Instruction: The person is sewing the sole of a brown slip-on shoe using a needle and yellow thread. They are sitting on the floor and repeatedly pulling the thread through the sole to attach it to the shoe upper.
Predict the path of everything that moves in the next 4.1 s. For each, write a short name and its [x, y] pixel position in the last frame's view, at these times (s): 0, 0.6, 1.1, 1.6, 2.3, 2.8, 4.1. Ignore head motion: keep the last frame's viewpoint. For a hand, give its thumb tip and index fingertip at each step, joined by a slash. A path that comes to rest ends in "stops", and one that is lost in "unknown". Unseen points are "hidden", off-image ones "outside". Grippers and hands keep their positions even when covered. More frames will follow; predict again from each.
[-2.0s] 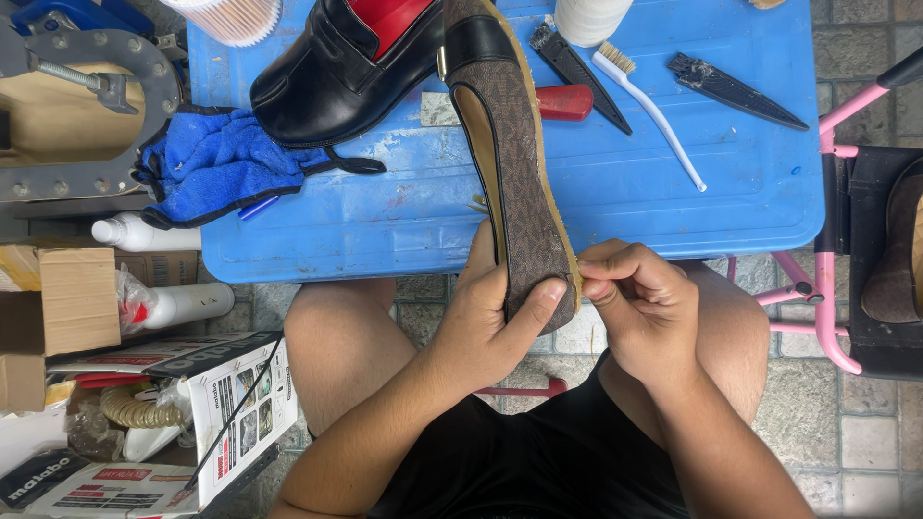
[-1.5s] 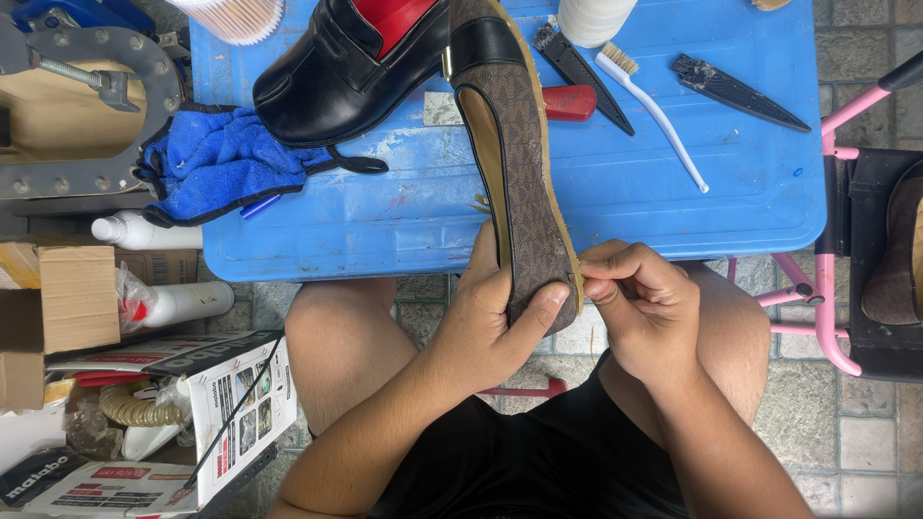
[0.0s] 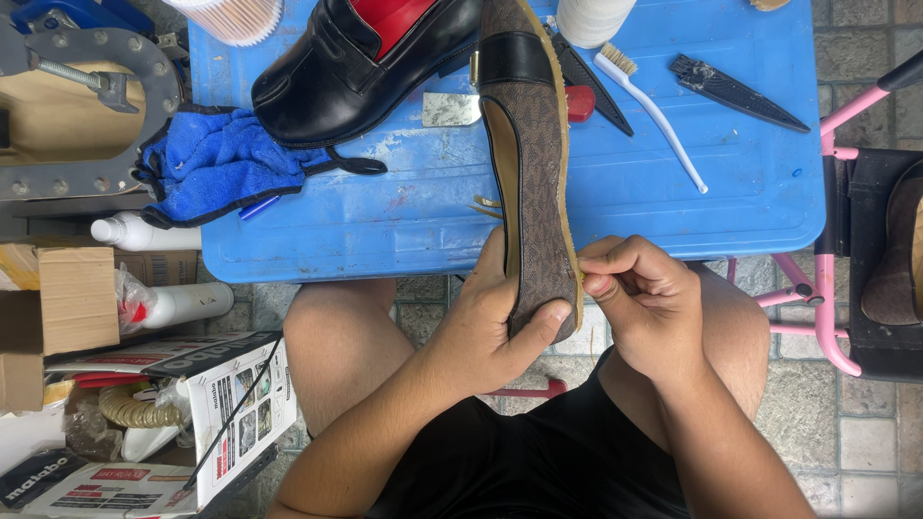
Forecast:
brown patterned flat shoe: [534, 161] [538, 164] [508, 168] [483, 159] [487, 161] [494, 160] [500, 163]
small yellow-handled blade tool: [584, 274] [580, 267] [547, 258] [536, 257] [535, 257] [540, 258] [548, 260]
left hand: [565, 311]/[571, 293] [552, 312]/[560, 278] [517, 262]/[525, 231] [512, 272]/[517, 231] [502, 266]/[512, 252] [503, 245]/[506, 222] [519, 270]/[515, 247]
right hand: [585, 275]/[585, 270] [581, 269]/[580, 264] [546, 260]/[550, 254] [536, 252]/[541, 253] [536, 257]/[538, 255] [538, 257]/[544, 254] [546, 255]/[551, 257]

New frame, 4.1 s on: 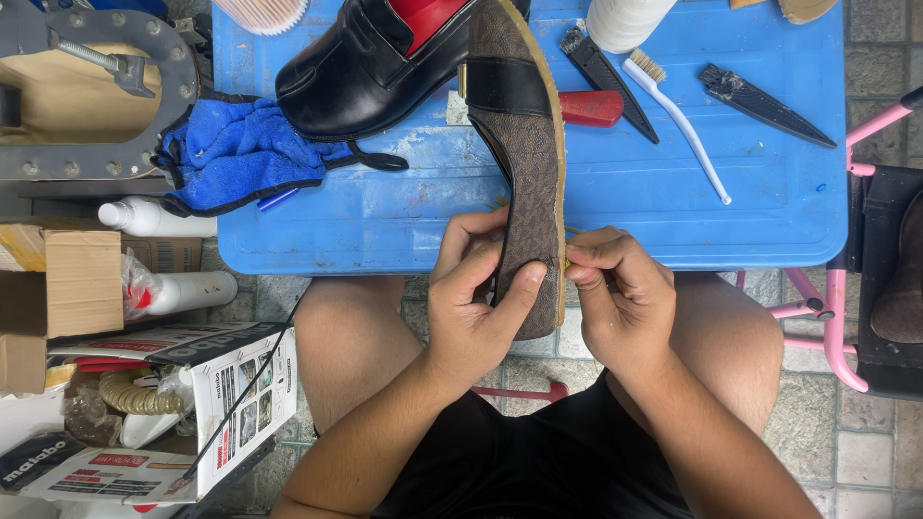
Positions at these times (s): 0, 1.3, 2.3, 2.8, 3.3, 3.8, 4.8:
brown patterned flat shoe: [529, 163] [524, 169] [532, 189] [538, 188] [522, 161] [544, 164] [518, 173]
small yellow-handled blade tool: [570, 264] [572, 256] [560, 248] [583, 256] [606, 266] [618, 256] [550, 265]
left hand: [542, 272]/[539, 249] [544, 277]/[538, 257] [510, 243]/[525, 215] [496, 235]/[522, 205] [524, 254]/[524, 226] [521, 250]/[521, 232] [502, 232]/[515, 201]
right hand: [569, 258]/[573, 261] [573, 252]/[574, 252] [570, 251]/[563, 238] [562, 265]/[558, 237] [554, 270]/[563, 237] [575, 253]/[572, 232] [549, 274]/[558, 262]

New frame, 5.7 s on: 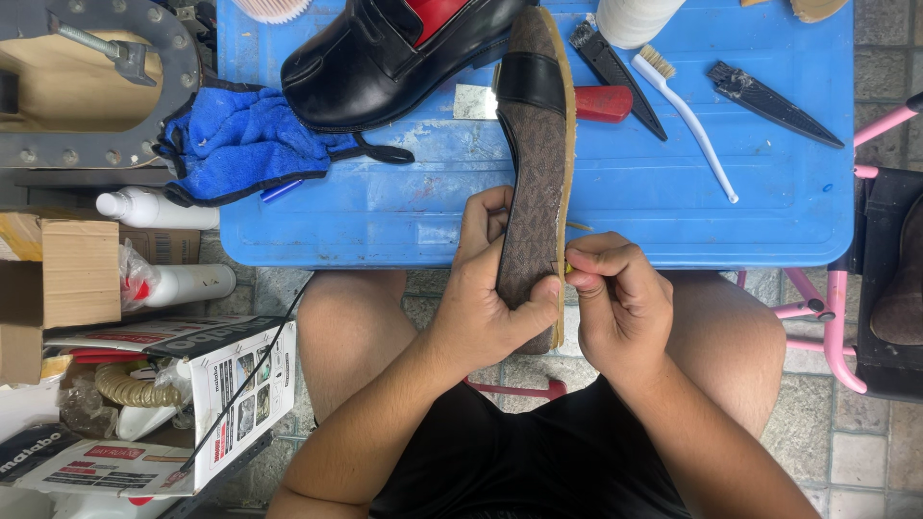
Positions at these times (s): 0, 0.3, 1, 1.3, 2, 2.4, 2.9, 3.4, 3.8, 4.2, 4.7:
brown patterned flat shoe: [539, 176] [543, 179] [545, 182] [548, 183] [552, 190] [555, 195] [556, 203] [556, 207] [553, 210] [546, 220] [535, 239]
small yellow-handled blade tool: [570, 267] [571, 269] [571, 264] [572, 264] [575, 261] [579, 258] [583, 257] [585, 255] [585, 252] [579, 243] [567, 244]
left hand: [557, 291]/[558, 246] [562, 297]/[561, 258] [562, 301]/[565, 258] [564, 303]/[568, 258] [566, 310]/[563, 265] [568, 314]/[567, 264] [568, 323]/[571, 273] [570, 328]/[572, 277] [572, 329]/[579, 276] [568, 279]/[562, 244] [550, 262]/[559, 265]
right hand: [570, 263]/[577, 263] [572, 262]/[577, 262] [572, 260]/[576, 260] [574, 256]/[579, 259] [576, 255]/[582, 258] [581, 250]/[587, 256] [583, 248]/[592, 253] [582, 244]/[593, 251] [585, 242]/[595, 250] [581, 240]/[588, 241] [568, 239]/[573, 238]

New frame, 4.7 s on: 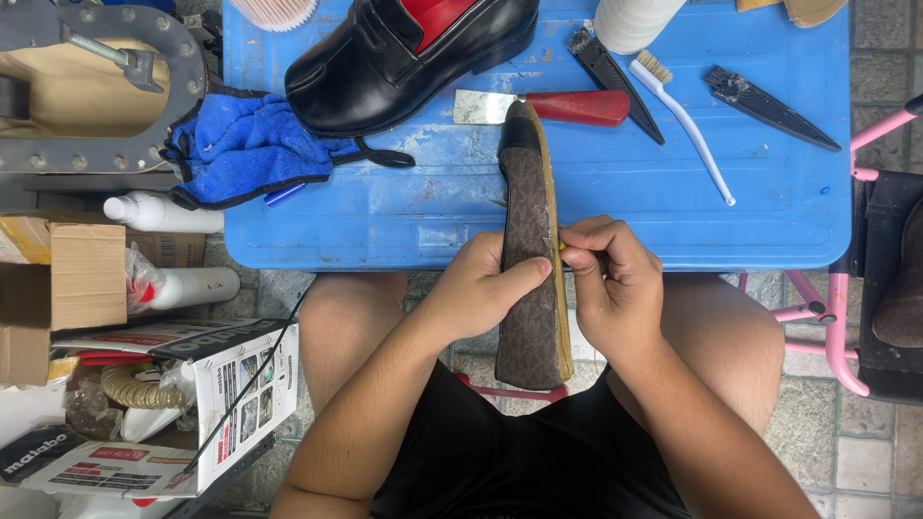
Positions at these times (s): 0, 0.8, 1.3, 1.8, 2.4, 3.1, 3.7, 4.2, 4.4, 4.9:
brown patterned flat shoe: [532, 242] [533, 244] [535, 247] [536, 251] [539, 255] [541, 260] [530, 264] [539, 262] [544, 262] [548, 262]
small yellow-handled blade tool: [564, 247] [565, 245] [566, 243] [568, 238] [569, 237] [570, 232] [567, 231] [574, 238] [578, 238] [580, 233]
left hand: [547, 265]/[556, 268] [549, 273]/[545, 287] [552, 281]/[547, 297] [555, 288]/[550, 301] [557, 299]/[548, 305] [558, 308]/[548, 311] [532, 222]/[534, 208] [540, 234]/[543, 218] [548, 240]/[547, 222] [552, 245]/[555, 231]
right hand: [565, 242]/[570, 241] [567, 235]/[571, 237] [568, 233]/[571, 237] [571, 229]/[575, 233] [571, 228]/[578, 233] [571, 224]/[578, 227] [569, 229]/[576, 228] [576, 233]/[582, 236] [577, 231]/[586, 234] [582, 227]/[591, 230]

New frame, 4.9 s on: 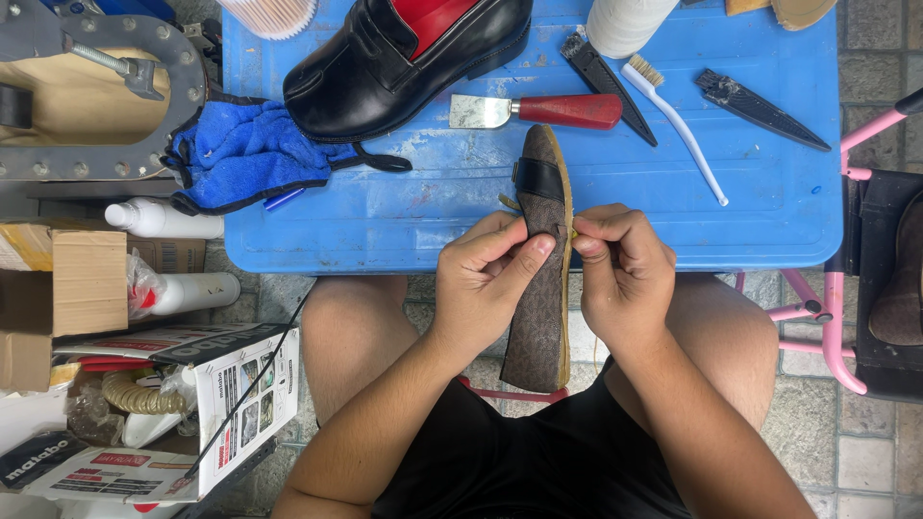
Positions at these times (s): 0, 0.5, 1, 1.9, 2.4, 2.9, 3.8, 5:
small yellow-handled blade tool: [575, 234] [578, 228] [580, 225] [583, 219] [585, 229] [565, 240] [570, 236] [598, 215]
left hand: [548, 246]/[550, 232] [549, 250]/[551, 234] [549, 252]/[552, 240] [554, 261]/[552, 261] [541, 232]/[551, 226] [544, 261]/[549, 247] [550, 265]/[557, 249] [571, 292]/[564, 283]
right hand: [577, 228]/[586, 230] [580, 223]/[587, 225] [580, 220]/[587, 222] [584, 214]/[588, 215] [574, 236]/[579, 227] [568, 236]/[576, 239] [570, 233]/[576, 236] [601, 217]/[608, 213]

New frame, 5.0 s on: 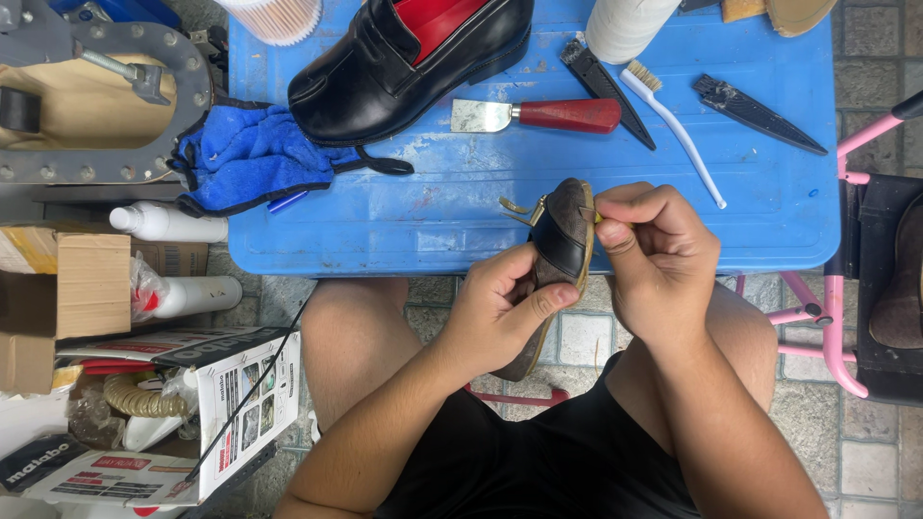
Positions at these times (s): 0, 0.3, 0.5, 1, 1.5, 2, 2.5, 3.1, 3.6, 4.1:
brown patterned flat shoe: [552, 271] [530, 271] [525, 272] [531, 254] [511, 268] [513, 270] [520, 275] [520, 279] stops
small yellow-handled blade tool: [598, 219] [593, 229] [590, 236] [599, 246] [558, 245] [553, 255] [560, 259] stops
left hand: [572, 295]/[565, 287] [536, 266]/[549, 252] [522, 255]/[545, 245] [547, 274]/[513, 262] [534, 267]/[504, 163] [540, 276]/[507, 164] [552, 286]/[517, 174] [556, 296]/[518, 183] [560, 304]/[526, 190] [564, 307]/[530, 193]
right hand: [601, 221]/[609, 216] [594, 234]/[596, 217] [566, 252]/[577, 211] [566, 267]/[580, 228] [564, 255]/[572, 240] [557, 257]/[569, 252] [560, 258]/[572, 257] stops

